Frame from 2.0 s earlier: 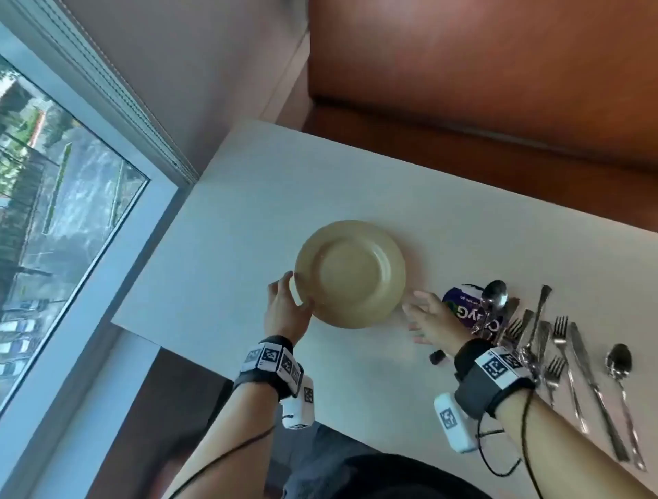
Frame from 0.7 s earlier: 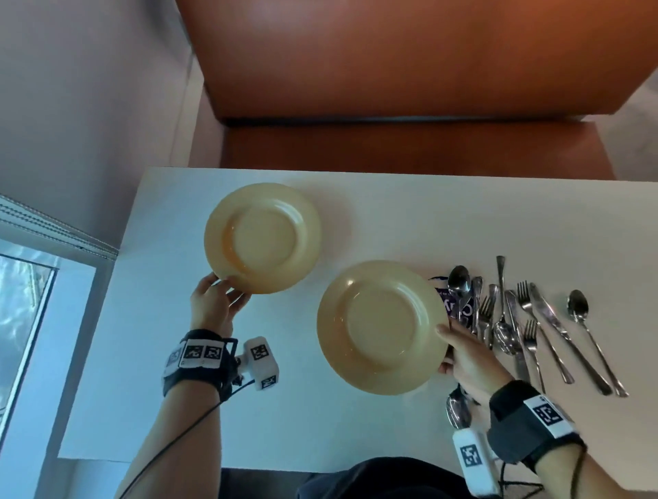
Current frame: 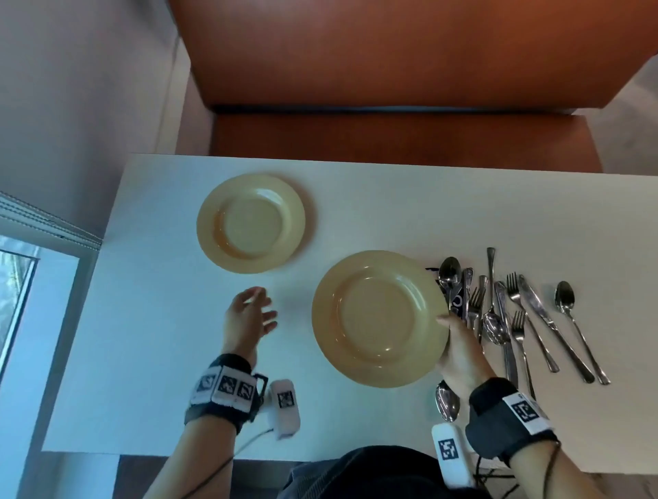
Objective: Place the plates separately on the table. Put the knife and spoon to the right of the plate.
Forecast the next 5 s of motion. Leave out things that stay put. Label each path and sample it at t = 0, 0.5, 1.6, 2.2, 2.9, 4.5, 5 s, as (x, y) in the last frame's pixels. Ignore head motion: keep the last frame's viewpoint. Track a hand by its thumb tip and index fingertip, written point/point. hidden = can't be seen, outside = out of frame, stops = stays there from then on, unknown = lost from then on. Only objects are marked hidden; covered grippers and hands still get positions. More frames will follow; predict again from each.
tan plate: (379, 318) (384, 350) (258, 363) (251, 359) stops
tan plate: hidden hidden (462, 405) (535, 400) (644, 244) (633, 240) (633, 240)
tan plate: hidden hidden hidden (555, 491) outside outside outside
left hand: (261, 289)/(264, 289) (331, 377)/(314, 354) (234, 428)/(217, 419) (511, 377)/(516, 367) (638, 276)/(646, 268) (447, 489)/outside unknown
right hand: (437, 320)/(425, 312) (456, 328)/(442, 319) (552, 406)/(513, 389) (653, 423)/(614, 401) outside outside (595, 346)/(586, 332)

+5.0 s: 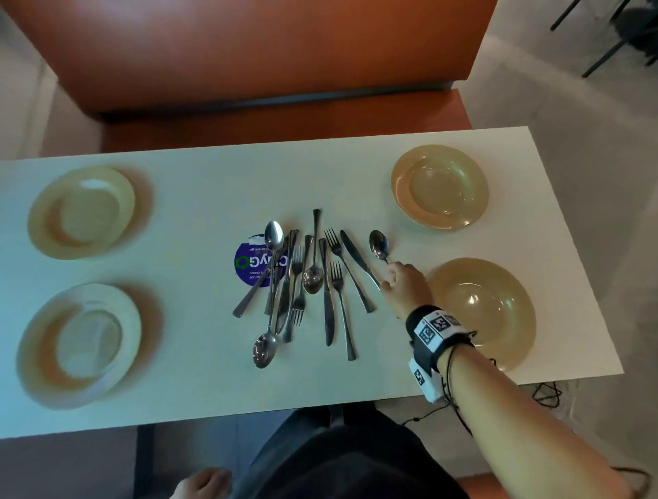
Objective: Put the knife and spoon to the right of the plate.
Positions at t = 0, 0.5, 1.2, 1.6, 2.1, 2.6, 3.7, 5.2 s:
steel table knife: (365, 264) (369, 273) (376, 285) (442, 319) (552, 326) (541, 304) (543, 303) (572, 304)
steel spoon: (386, 257) (386, 257) (386, 257) (386, 257) (386, 257) (386, 257) (390, 264) (584, 320)

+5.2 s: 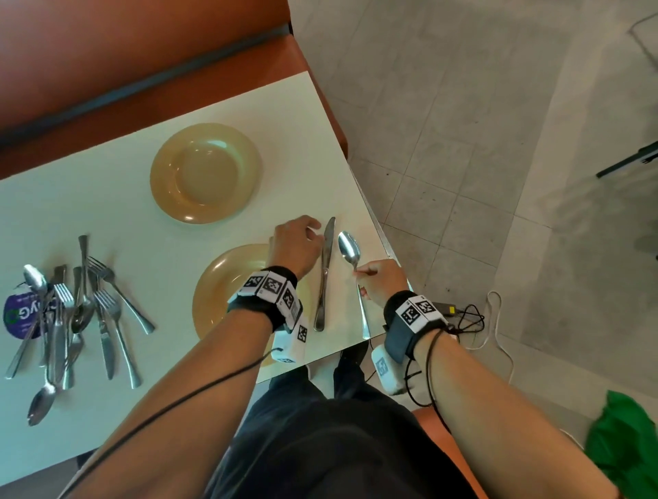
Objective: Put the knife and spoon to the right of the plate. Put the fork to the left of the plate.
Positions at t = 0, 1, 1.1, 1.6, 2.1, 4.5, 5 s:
steel spoon: (357, 282) (341, 276) stops
steel fork: (119, 337) (119, 337) (119, 337) (119, 337) (119, 337) hidden (166, 337)
left hand: (319, 233)/(320, 226) (309, 242)/(303, 219) (308, 241)/(302, 219) (310, 239)/(303, 217) (294, 217)/(287, 199) unknown
right hand: (351, 275)/(350, 277) (333, 271)/(339, 272) (330, 270)/(337, 274) (331, 266)/(333, 266) (336, 273)/(339, 271) unknown

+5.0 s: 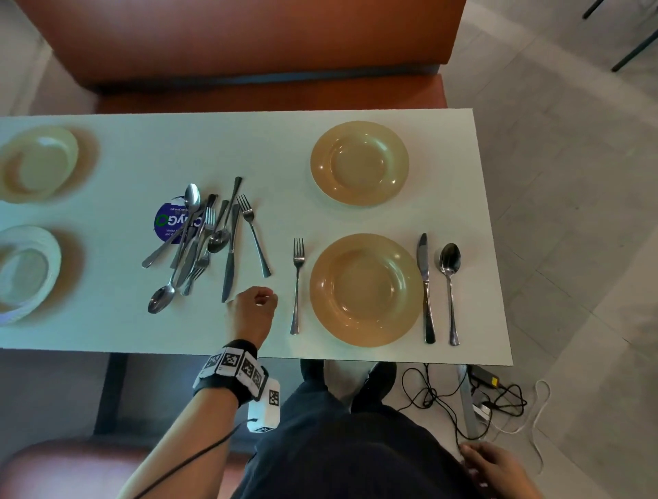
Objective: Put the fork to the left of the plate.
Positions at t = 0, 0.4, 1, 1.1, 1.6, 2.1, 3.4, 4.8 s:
steel fork: (254, 236) (254, 236) (258, 237) (259, 239) (271, 175) (411, 162) (415, 167) (409, 165)
left hand: (274, 296)/(275, 295) (250, 250)/(248, 244) (235, 203)/(246, 198) (236, 200)/(247, 198) (235, 130)/(248, 121) (382, 194)/(382, 189) (358, 197)/(356, 182) (316, 199)/(310, 187)
right hand: (458, 450)/(454, 454) (456, 403)/(456, 418) (400, 417)/(400, 452) (395, 431)/(400, 449) (386, 324)/(385, 343) (414, 171)/(406, 176) (416, 177)/(414, 173) (426, 174)/(423, 168)

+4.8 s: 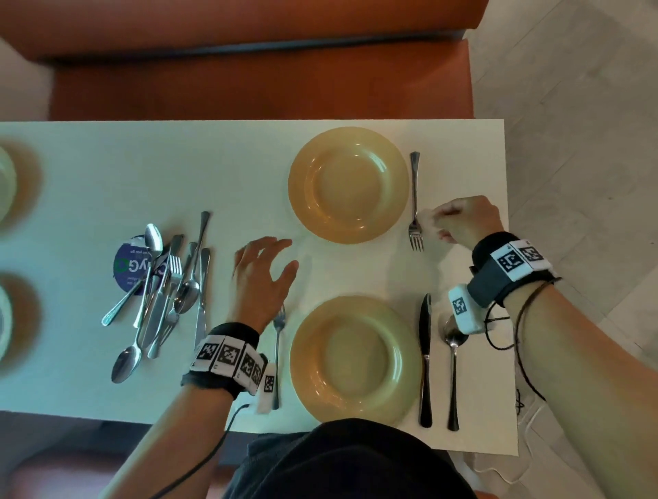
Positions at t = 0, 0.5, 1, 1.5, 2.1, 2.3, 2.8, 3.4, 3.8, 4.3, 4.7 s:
steel spoon: (194, 264) (194, 264) (194, 266) (219, 222) (235, 203) (240, 197) (253, 182) stops
left hand: (293, 263)/(287, 243) (175, 312)/(177, 302) (170, 308)/(169, 296) (192, 274)/(198, 261) unknown
right hand: (435, 223)/(432, 218) (412, 295)/(408, 291) (313, 317)/(310, 313) (295, 348)/(293, 342) unknown

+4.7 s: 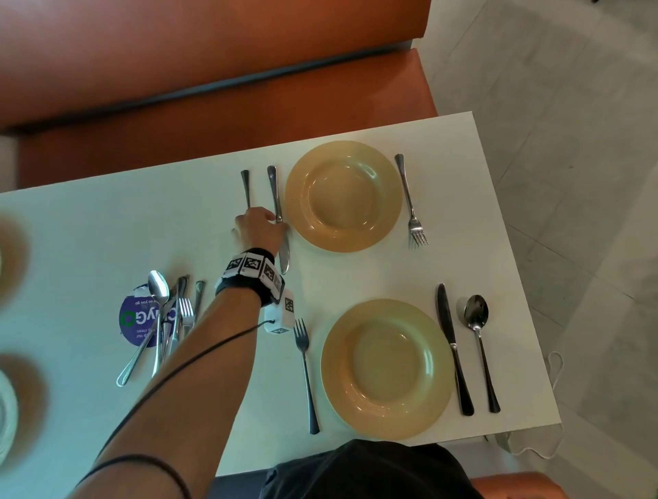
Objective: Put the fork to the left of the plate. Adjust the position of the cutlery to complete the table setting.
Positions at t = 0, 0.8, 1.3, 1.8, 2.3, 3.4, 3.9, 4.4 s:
steel fork: (198, 298) (198, 298) (198, 298) (198, 298) hidden hidden outside outside

